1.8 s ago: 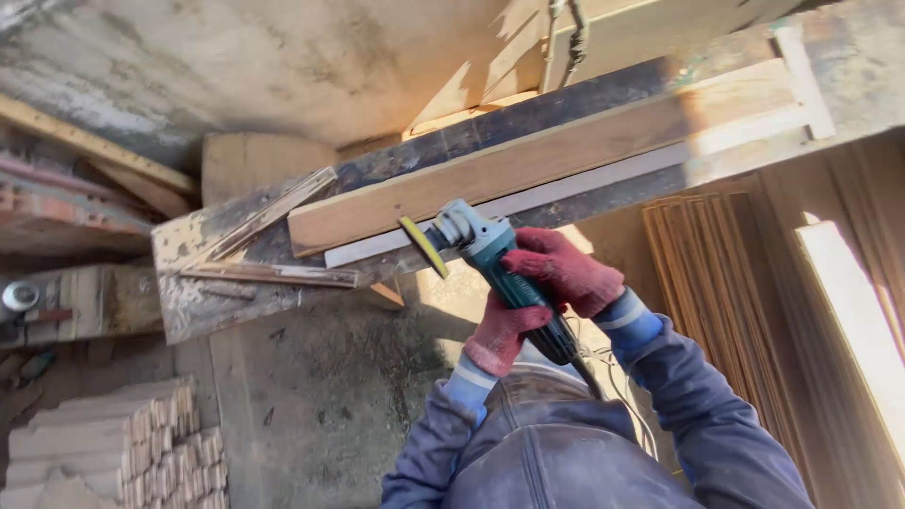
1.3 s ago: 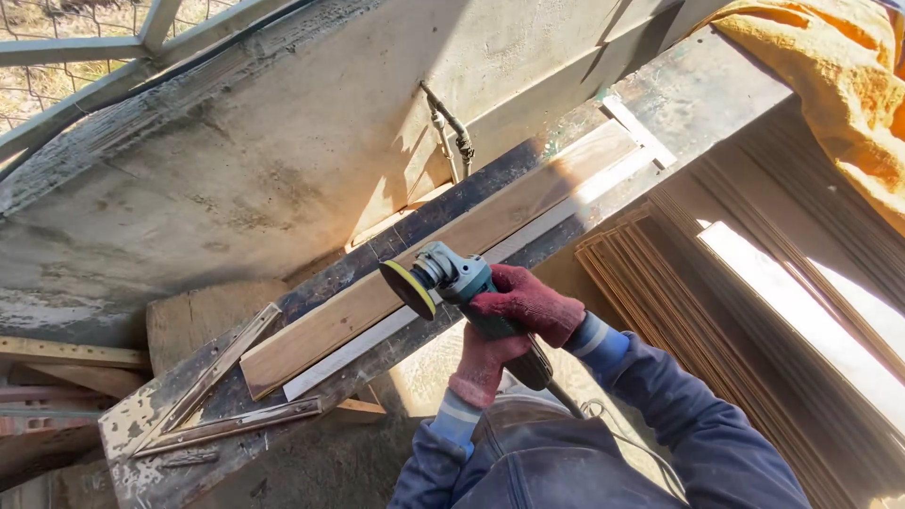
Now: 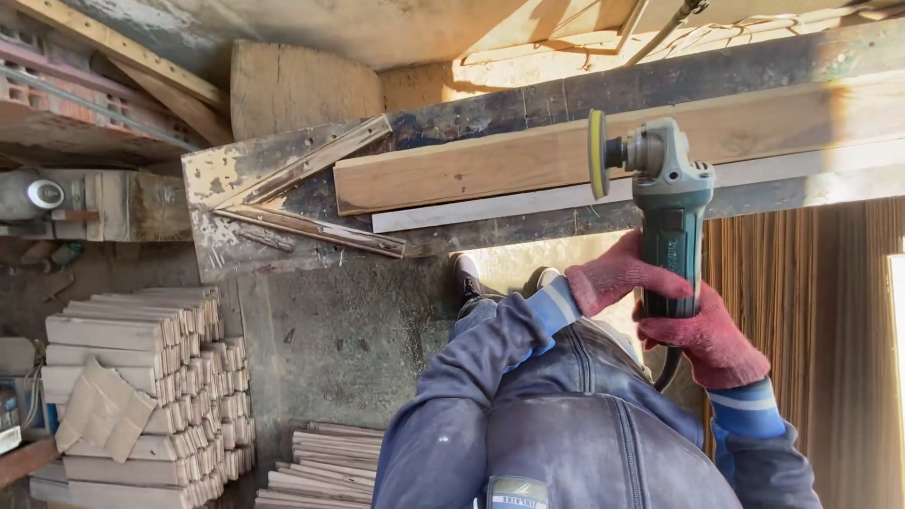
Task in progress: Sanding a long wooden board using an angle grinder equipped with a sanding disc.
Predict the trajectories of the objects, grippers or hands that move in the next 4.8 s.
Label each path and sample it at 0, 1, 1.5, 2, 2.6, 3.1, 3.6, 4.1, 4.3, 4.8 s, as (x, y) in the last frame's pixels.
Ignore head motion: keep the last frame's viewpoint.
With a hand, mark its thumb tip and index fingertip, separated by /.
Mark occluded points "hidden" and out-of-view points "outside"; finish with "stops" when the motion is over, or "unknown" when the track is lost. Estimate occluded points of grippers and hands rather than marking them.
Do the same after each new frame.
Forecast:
teal angle grinder with sanding disc: (670, 209) (554, 191) (571, 190) (521, 185) (416, 194) (409, 195) (426, 193) (621, 183) (674, 178) (560, 175)
left hand: (678, 292)/(688, 257) (582, 244)/(566, 218) (593, 238)/(582, 222) (558, 229)/(543, 213) (458, 219)/(449, 211) (450, 219)/(443, 213) (469, 218)/(458, 214) (656, 233)/(635, 215) (698, 230)/(680, 211) (594, 214)/(578, 202)
right hand: (648, 330)/(646, 300) (518, 263)/(554, 245) (534, 269)/(570, 252) (489, 266)/(527, 240) (422, 276)/(450, 232) (410, 280)/(440, 238) (418, 277)/(455, 234) (589, 259)/(627, 236) (625, 255)/(662, 237) (539, 259)/(569, 233)

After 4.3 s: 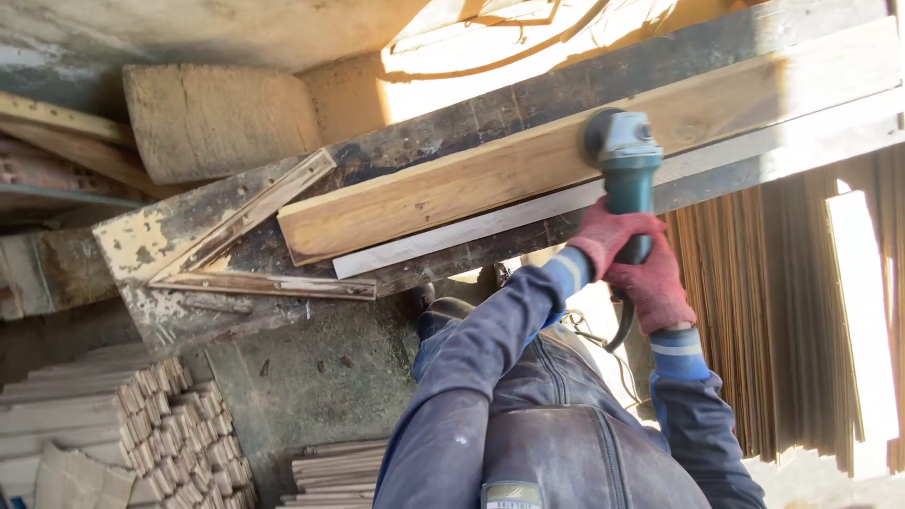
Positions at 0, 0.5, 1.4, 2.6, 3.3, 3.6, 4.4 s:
teal angle grinder with sanding disc: (628, 175) (511, 190) (384, 230) (403, 215) (628, 155) (557, 174) (362, 243)
left hand: (660, 229)/(638, 206) (554, 229)/(534, 213) (436, 256)/(423, 244) (454, 237)/(437, 225) (659, 202)/(636, 181) (594, 215)/(571, 198) (402, 248)/(399, 244)
right hand: (593, 265)/(625, 237) (507, 285)/(531, 249) (404, 318)/(429, 266) (429, 306)/(450, 256) (592, 245)/(624, 220) (536, 262)/(566, 234) (397, 330)/(412, 265)

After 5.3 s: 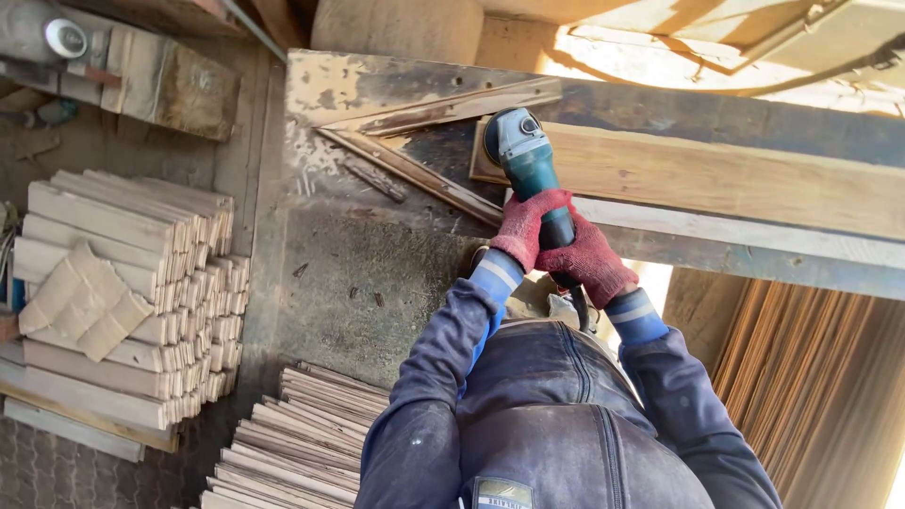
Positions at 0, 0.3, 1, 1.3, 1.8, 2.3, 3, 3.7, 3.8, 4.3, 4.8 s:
teal angle grinder with sanding disc: (530, 170) (495, 169) (486, 180) (498, 171) (491, 187) (513, 174) (635, 173) (769, 191) (720, 190) (555, 174) (495, 176)
left hand: (573, 191)/(551, 186) (537, 186)/(518, 183) (530, 201)/(515, 196) (538, 197)/(523, 186) (537, 206)/(519, 197) (553, 200)/(535, 188) (666, 206)/(644, 188) (796, 234)/(767, 210) (744, 224)/(720, 205) (590, 203)/(569, 189) (540, 202)/(520, 192)
right hand: (524, 267)/(546, 233) (501, 266)/(519, 233) (487, 270)/(507, 239) (494, 268)/(514, 239) (497, 279)/(513, 245) (511, 270)/(529, 248) (607, 259)/(628, 244) (713, 269)/(736, 259) (674, 269)/(697, 258) (541, 263)/(563, 244) (492, 266)/(514, 233)

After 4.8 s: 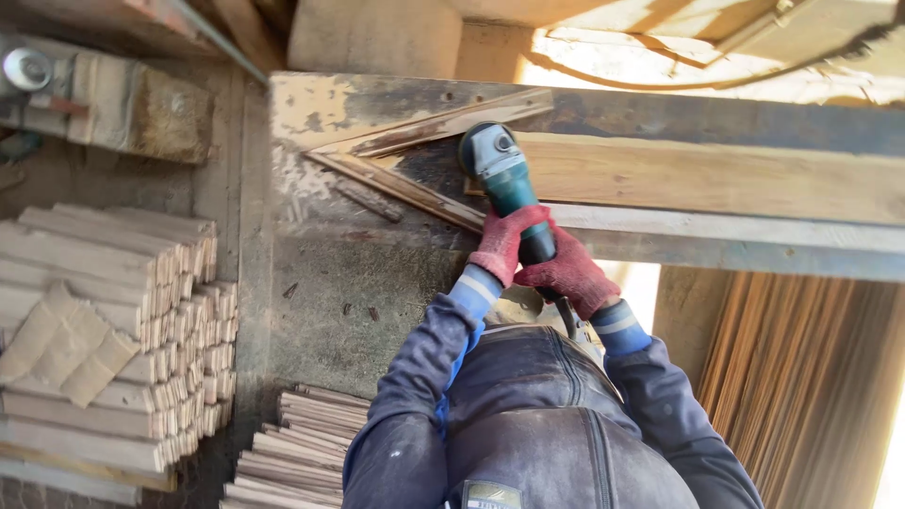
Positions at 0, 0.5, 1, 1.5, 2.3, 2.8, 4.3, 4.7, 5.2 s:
teal angle grinder with sanding disc: (509, 185) (693, 196) (894, 233) (813, 213) (548, 213) (653, 214) (606, 210) (692, 200) (902, 234)
left hand: (556, 210)/(532, 199) (727, 234)/(694, 219) outside/(872, 251) (841, 253)/(803, 230) (591, 237)/(565, 222) (700, 248)/(665, 229) (656, 233)/(624, 221) (738, 228)/(703, 214) outside/(884, 251)
right hand: (513, 278)/(530, 242) (664, 279)/(685, 257) (825, 298)/(842, 293) (764, 288)/(780, 281) (551, 308)/(568, 279) (632, 308)/(650, 285) (608, 305)/(625, 279) (677, 293)/(695, 271) (838, 308)/(854, 301)

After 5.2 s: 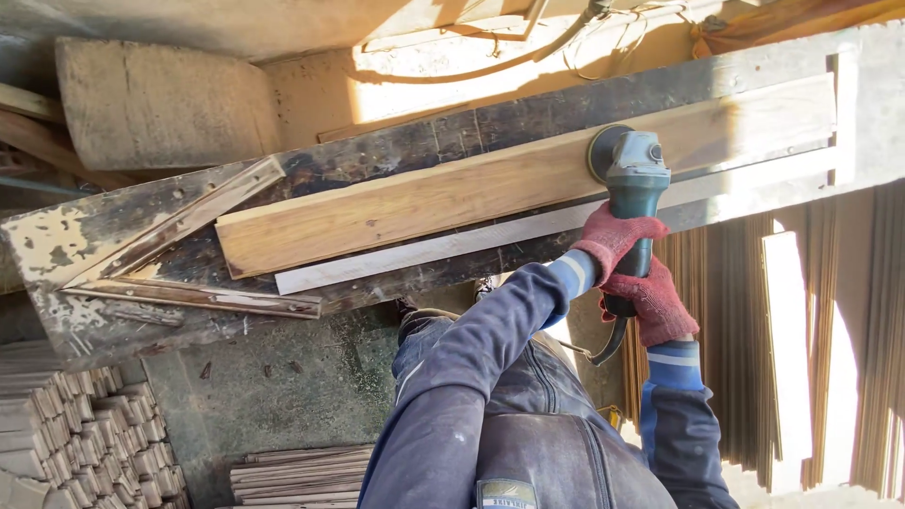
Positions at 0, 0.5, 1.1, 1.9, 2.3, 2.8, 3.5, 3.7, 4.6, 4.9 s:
teal angle grinder with sanding disc: (635, 197) (559, 199) (380, 237) (315, 262) (312, 253) (286, 262) (359, 249) (311, 256) (632, 196) (584, 193)
left hand: (662, 230)/(638, 211) (594, 228)/(570, 211) (419, 251)/(406, 241) (354, 269)/(349, 258) (354, 259)/(350, 251) (330, 265)/(325, 257) (400, 262)/(389, 249) (351, 258)/(346, 253) (661, 235)/(636, 215) (612, 224)/(592, 206)
right hand: (597, 282)/(616, 269) (544, 290)/(559, 274) (397, 329)/(414, 301) (338, 355)/(356, 324) (335, 343)/(353, 309) (319, 352)/(335, 317) (380, 339)/(396, 306) (348, 345)/(359, 302) (588, 283)/(610, 269) (557, 281)/(577, 267)

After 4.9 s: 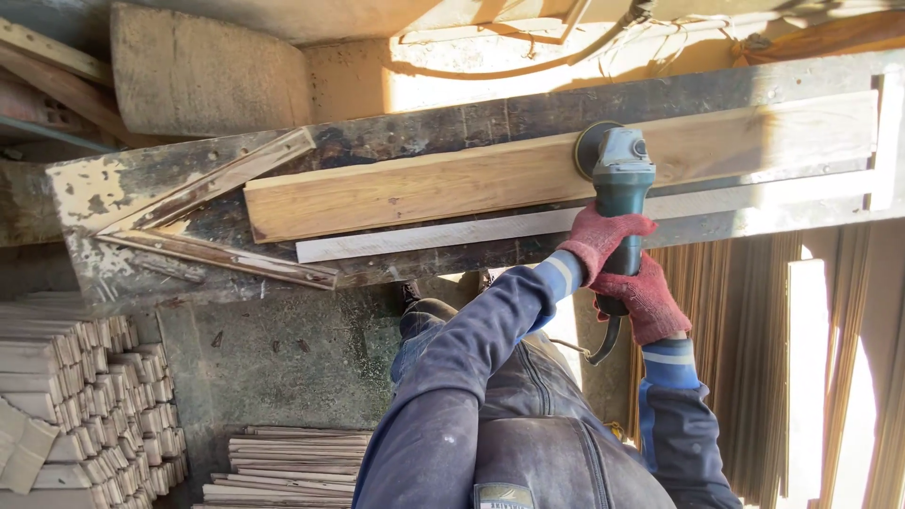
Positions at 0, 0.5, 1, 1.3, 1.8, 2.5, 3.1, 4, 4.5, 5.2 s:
teal angle grinder with sanding disc: (621, 195) (486, 206) (359, 229) (324, 242) (330, 238) (377, 222) (358, 241) (679, 206) (570, 212) (623, 197)
left hand: (647, 228)/(626, 210) (519, 226)/(502, 213) (397, 242)/(389, 232) (352, 234)/(352, 235) (360, 233)/(357, 232) (405, 220)/(401, 217) (388, 242)/(386, 240) (713, 224)/(687, 212) (615, 212)/(583, 211) (656, 208)/(630, 201)
right hand: (587, 280)/(607, 268) (474, 298)/(493, 277) (372, 319)/(391, 292) (339, 335)/(361, 302) (344, 325)/(364, 295) (379, 315)/(403, 288) (362, 307)/(382, 286) (647, 258)/(653, 253) (576, 279)/(580, 254) (608, 265)/(614, 247)

